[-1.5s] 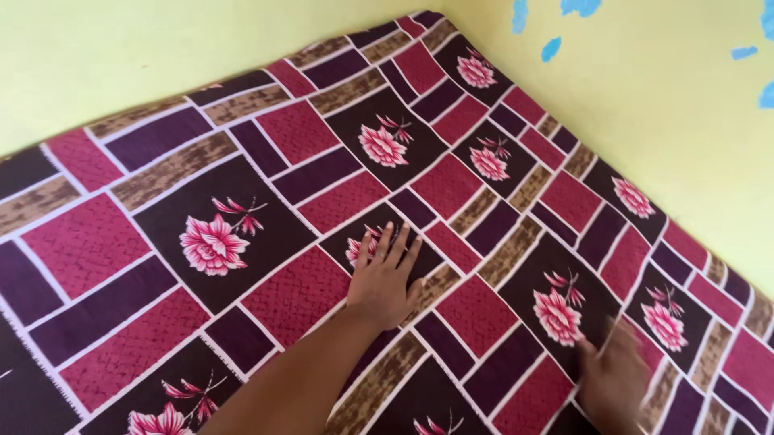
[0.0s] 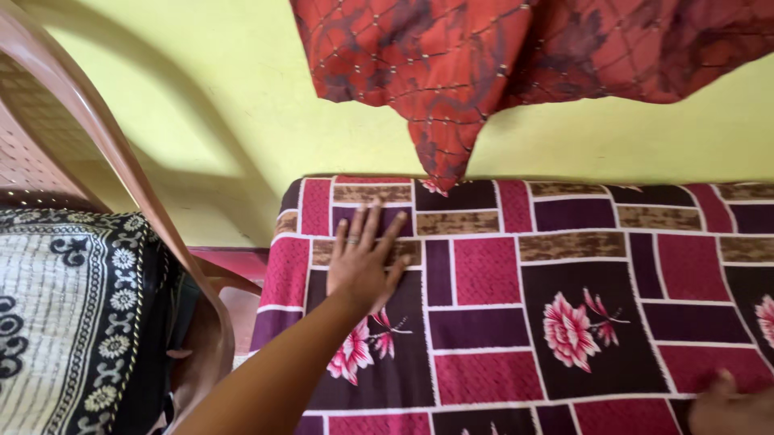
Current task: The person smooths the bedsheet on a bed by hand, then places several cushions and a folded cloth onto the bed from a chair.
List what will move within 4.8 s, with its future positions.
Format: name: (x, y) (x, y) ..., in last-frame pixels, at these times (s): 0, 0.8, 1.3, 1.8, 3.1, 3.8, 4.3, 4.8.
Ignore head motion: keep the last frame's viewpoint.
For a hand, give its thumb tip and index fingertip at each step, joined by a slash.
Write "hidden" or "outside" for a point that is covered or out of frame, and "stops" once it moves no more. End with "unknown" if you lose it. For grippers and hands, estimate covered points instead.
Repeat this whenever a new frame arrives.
left hand: (410, 258)/(404, 213) (474, 309)/(479, 258) (526, 360)/(540, 306) (595, 385)/(594, 336) (414, 295)/(418, 252) (387, 283)/(393, 247) (389, 288)/(396, 249) (380, 297)/(384, 254)
right hand: (708, 387)/(724, 386) (629, 343)/(655, 292) (766, 408)/outside (651, 385)/(680, 355) (511, 328)/(559, 305) (552, 434)/outside (416, 362)/(442, 345) outside

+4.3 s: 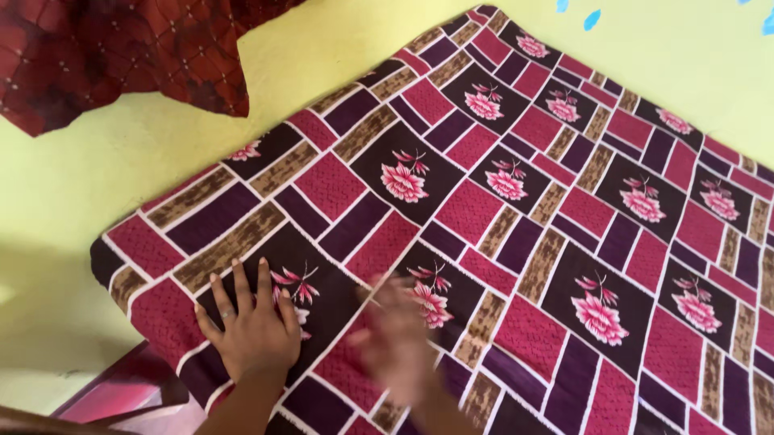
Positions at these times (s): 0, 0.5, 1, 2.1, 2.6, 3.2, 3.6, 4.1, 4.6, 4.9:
black and white mandala cushion cover: outside outside outside outside outside outside outside outside (640, 259) outside
left hand: (283, 294)/(260, 260) (282, 309)/(254, 272) outside unknown
right hand: (353, 324)/(360, 293) (499, 342)/(536, 314) outside unknown

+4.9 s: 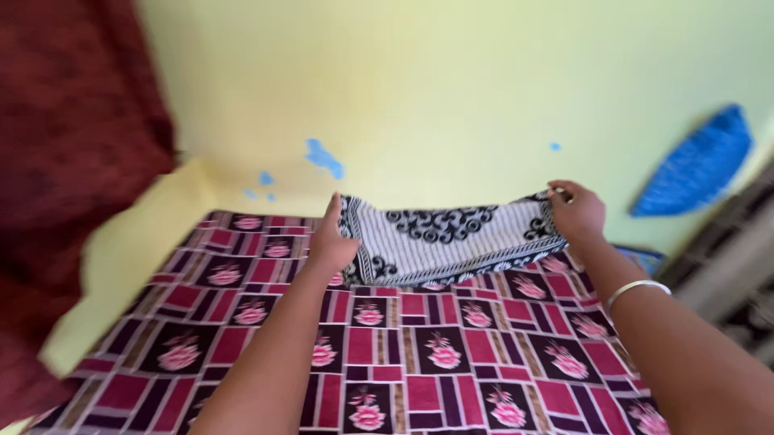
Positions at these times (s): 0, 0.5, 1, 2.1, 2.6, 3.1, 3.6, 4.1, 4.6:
black and white mandala cushion cover: (445, 236) (508, 329) stops
black and white mandala cushion cover: outside outside outside outside outside (159, 376) (397, 258) (457, 248) (455, 213)
left hand: (353, 243)/(332, 194) (446, 301)/(438, 264) (420, 300)/(407, 263) outside outside (24, 429)/outside (309, 221)/(307, 225) (390, 214)/(380, 205) (403, 196)/(396, 178)
right hand: (550, 194)/(553, 186) (614, 343)/(626, 334) (546, 315)/(560, 307) outside/(116, 420) outside (230, 301)/(239, 292) (470, 226)/(475, 229) (525, 223)/(521, 221) (506, 206)/(512, 190)

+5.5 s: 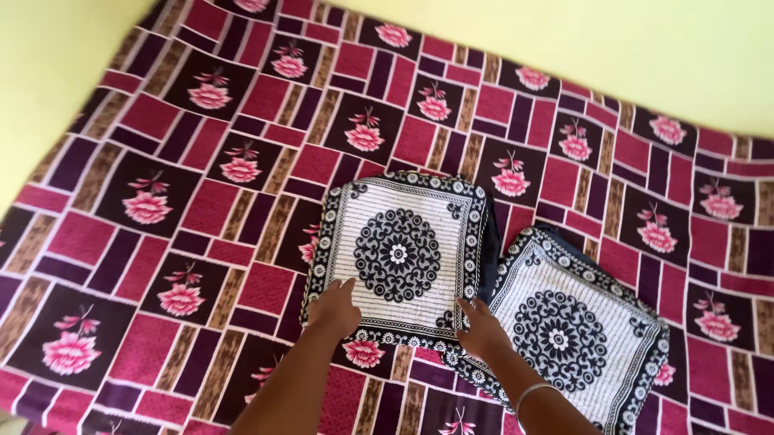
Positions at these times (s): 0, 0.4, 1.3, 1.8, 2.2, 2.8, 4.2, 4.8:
black and white mandala cushion cover: (398, 254) (379, 237) stops
left hand: (349, 312)/(350, 279) (157, 395)/(143, 345) outside outside outside (198, 415)/(173, 385) outside outside/(250, 428)
right hand: (460, 334)/(461, 298) (369, 297)/(373, 258) outside outside outside outside/(431, 410) outside outside/(430, 374)

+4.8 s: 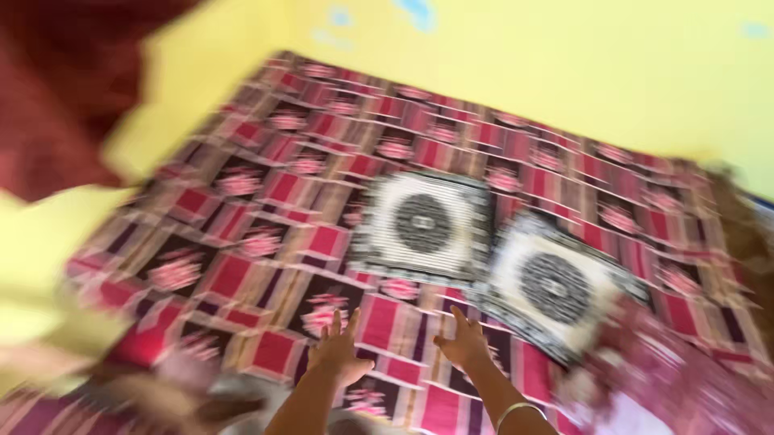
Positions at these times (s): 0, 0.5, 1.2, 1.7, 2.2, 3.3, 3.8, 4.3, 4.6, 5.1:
purple striped cushion: hidden outside outside outside outside (559, 296) (641, 431) (628, 423) (625, 411) (625, 411)
left hand: (372, 363)/(355, 305) outside outside outside outside (494, 259)/(475, 257) (625, 392)/(586, 360) (607, 431)/(563, 381) (581, 390)/(537, 348) (571, 355)/(554, 325)
right hand: (434, 339)/(455, 305) (201, 404)/(209, 352) (135, 414)/(156, 369) (157, 405)/(199, 379) (134, 429)/(147, 409) (687, 328)/(680, 304) outside outside (648, 421)/(676, 398) (619, 378)/(632, 354)

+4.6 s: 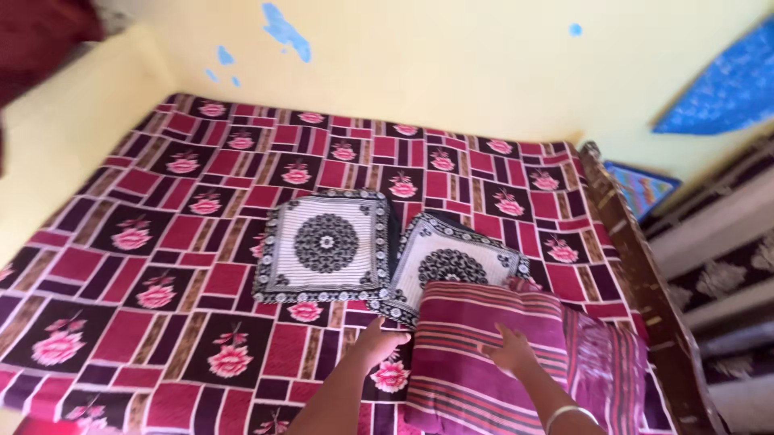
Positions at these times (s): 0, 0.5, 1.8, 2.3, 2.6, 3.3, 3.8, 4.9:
purple striped cushion: (486, 360) (486, 360) (486, 360) (486, 360) (486, 360) (486, 360) (486, 360) (468, 363)
left hand: (409, 336)/(380, 315) (404, 312)/(394, 292) (444, 269)/(434, 257) (422, 321)/(410, 300) (434, 332)/(419, 308) (438, 346)/(435, 322) (468, 346)/(464, 321) (417, 298)/(406, 279)
right hand: (477, 346)/(498, 321) (454, 320)/(463, 297) (485, 281)/(497, 267) (541, 333)/(551, 323) (528, 345)/(540, 332) (529, 385)/(551, 371) (471, 351)/(475, 324) (505, 314)/(531, 305)

